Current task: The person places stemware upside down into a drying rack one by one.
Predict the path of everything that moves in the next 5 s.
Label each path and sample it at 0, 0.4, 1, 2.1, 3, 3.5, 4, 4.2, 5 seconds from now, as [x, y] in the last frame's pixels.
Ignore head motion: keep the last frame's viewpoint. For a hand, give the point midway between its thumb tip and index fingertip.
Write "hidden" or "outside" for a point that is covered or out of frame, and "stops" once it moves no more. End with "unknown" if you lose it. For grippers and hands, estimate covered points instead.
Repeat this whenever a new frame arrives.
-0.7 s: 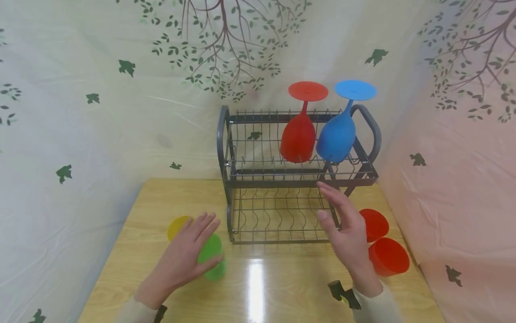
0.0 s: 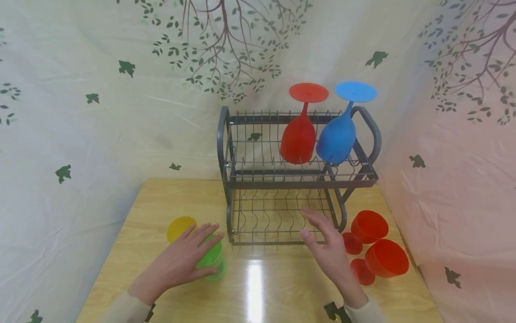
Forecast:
green plastic wine glass: [213, 257] [213, 257] [215, 258] [222, 261] [235, 246] [248, 238] [253, 235] [253, 233] [261, 231]
left hand: [222, 253] [223, 255] [223, 256] [223, 251] [214, 228] [222, 223] [226, 222] [226, 221] [234, 220]
right hand: [303, 223] [299, 228] [300, 228] [304, 227] [306, 226] [305, 225] [305, 223] [305, 225] [284, 229]

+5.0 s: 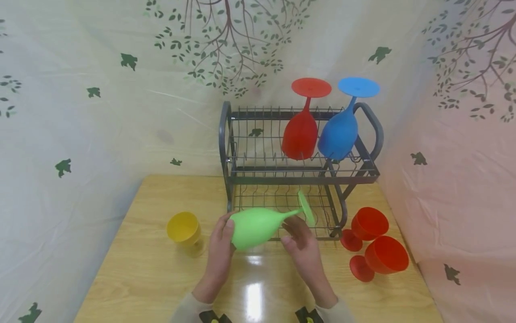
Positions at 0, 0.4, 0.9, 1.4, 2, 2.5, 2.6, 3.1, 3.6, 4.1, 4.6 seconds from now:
green plastic wine glass: [264, 224] [265, 225] [267, 226] [276, 223] [284, 219] [289, 214] [289, 213] [290, 208] [292, 200] [293, 187] [291, 163]
left hand: [235, 215] [238, 216] [239, 217] [233, 213] [231, 207] [235, 197] [235, 196] stops
right hand: [285, 225] [277, 224] [276, 226] [285, 223] [294, 220] [298, 214] [299, 213] [301, 208] [302, 200] [304, 186] [303, 162]

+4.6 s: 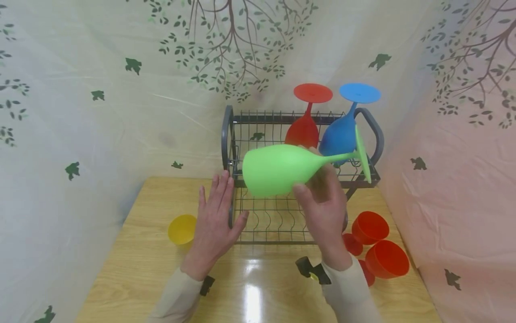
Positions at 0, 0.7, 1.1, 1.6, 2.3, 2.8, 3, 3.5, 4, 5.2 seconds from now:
green plastic wine glass: [293, 167] [296, 128] [290, 117] [282, 116] [267, 125] [263, 125] [262, 125] [260, 129] stops
right hand: [305, 166] [299, 128] [292, 117] [282, 117] [268, 122] [265, 121] [264, 121] [262, 123] [269, 126] [312, 189]

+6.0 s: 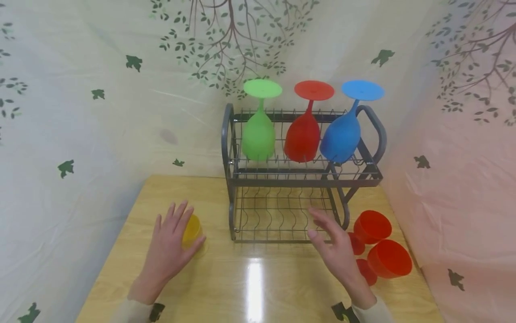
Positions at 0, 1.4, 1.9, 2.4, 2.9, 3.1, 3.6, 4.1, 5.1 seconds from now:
yellow plastic wine glass: [192, 231] [190, 228] [190, 237] [201, 243] [217, 242] [222, 239] [237, 236] [249, 231] [266, 224]
left hand: [200, 221] [200, 226] [196, 230] [199, 230] [201, 227] [203, 225] [214, 225] [223, 222] [240, 218]
right hand: [310, 221] [303, 226] [303, 227] [304, 226] [305, 226] [305, 227] [305, 227] [303, 227] [289, 227]

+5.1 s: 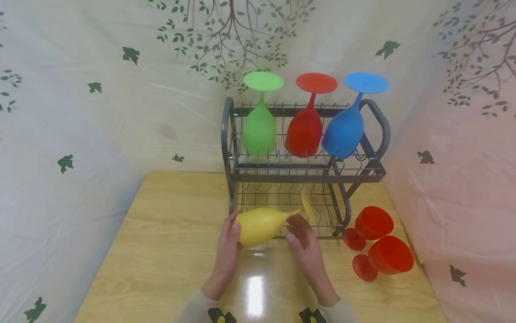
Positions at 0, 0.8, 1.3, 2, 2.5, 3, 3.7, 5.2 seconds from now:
yellow plastic wine glass: [268, 223] [275, 221] [282, 219] [305, 215] [322, 208] stops
left hand: [241, 215] [248, 216] [250, 218] [246, 242] stops
right hand: [291, 224] [283, 221] [291, 220] [312, 215] [328, 208] [334, 204] [329, 203] [356, 216]

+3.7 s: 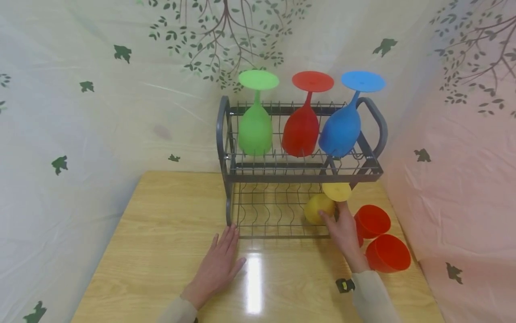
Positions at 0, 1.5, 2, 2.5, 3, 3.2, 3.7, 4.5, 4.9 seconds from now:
red plastic wine glass: [385, 255] [385, 255] [385, 255] [385, 255] [385, 255] [385, 257] [385, 257] [395, 258] [400, 256]
right hand: [326, 203] [354, 215] [393, 225] [404, 237] [400, 247] [399, 248] [386, 255] [395, 257] [400, 255]

